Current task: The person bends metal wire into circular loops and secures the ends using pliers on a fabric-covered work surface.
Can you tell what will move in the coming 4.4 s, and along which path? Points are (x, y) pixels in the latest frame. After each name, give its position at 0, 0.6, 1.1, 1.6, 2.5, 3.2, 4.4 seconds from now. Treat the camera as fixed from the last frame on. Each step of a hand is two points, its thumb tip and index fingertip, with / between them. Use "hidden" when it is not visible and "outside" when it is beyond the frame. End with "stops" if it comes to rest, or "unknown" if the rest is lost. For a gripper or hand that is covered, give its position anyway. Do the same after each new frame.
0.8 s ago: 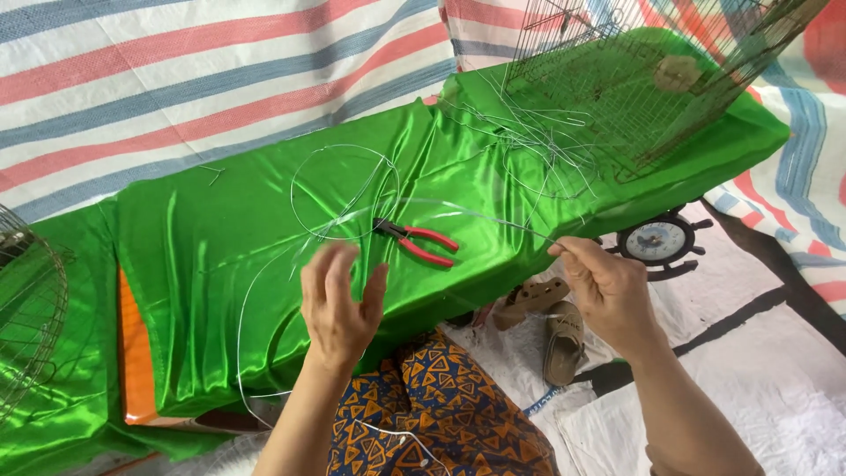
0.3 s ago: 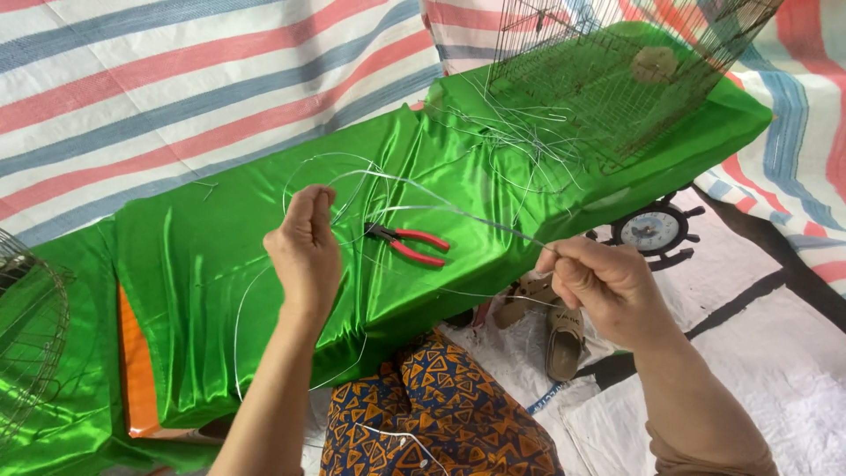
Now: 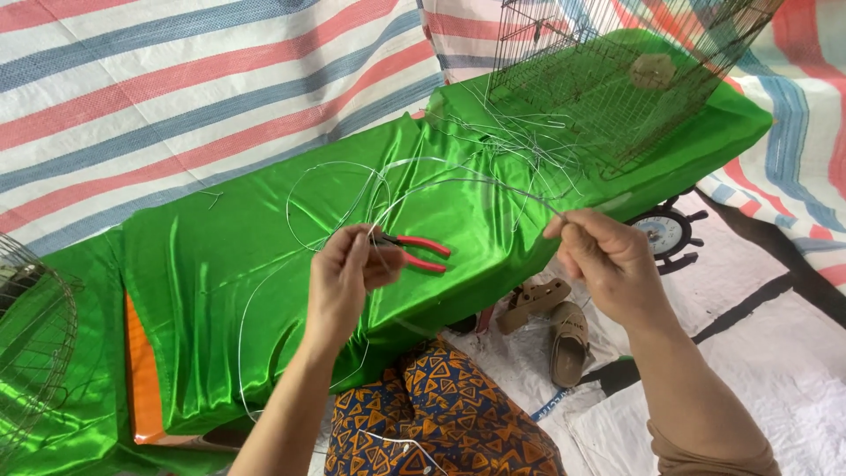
long curved silver wire: (456, 175) (446, 192) (445, 193) (391, 162) (440, 192) (408, 220) (305, 136)
left hand: (356, 237)/(373, 230) (387, 295)/(382, 293) (388, 307)/(395, 300) (289, 291)/(328, 311) (384, 304)/(380, 269) (360, 280)/(347, 244) (255, 164)/(259, 160)
right hand: (570, 232)/(546, 226) (551, 217)/(538, 218) (566, 208)/(549, 211) (516, 215)/(499, 220) (554, 199)/(546, 193) (484, 207)/(468, 205) (366, 140)/(355, 142)

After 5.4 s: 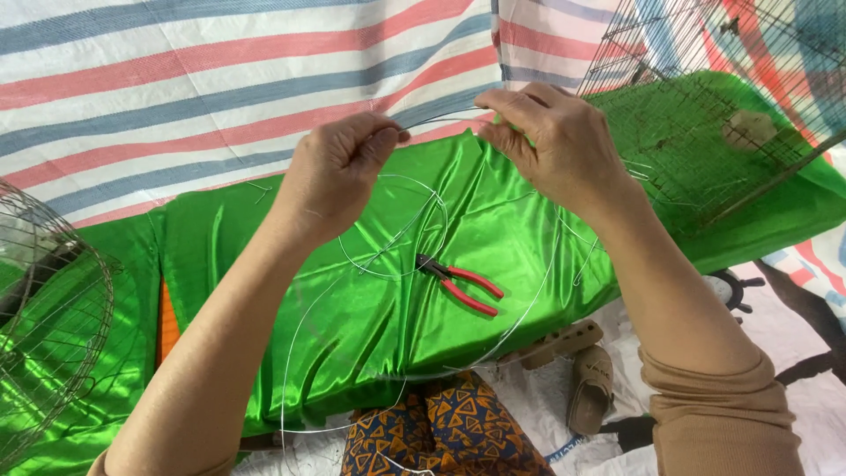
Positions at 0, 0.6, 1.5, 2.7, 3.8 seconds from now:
long curved silver wire: (439, 116) (433, 103) (417, 105) (405, 127) (403, 136)
left hand: (391, 134)/(405, 146) (377, 122)/(388, 136) (350, 135)/(367, 146) (363, 166)/(377, 172) (352, 181)/(365, 182)
right hand: (482, 130)/(480, 97) (503, 119)/(506, 129) (492, 99)/(495, 111) (466, 101)/(462, 110) (438, 94)/(431, 100)

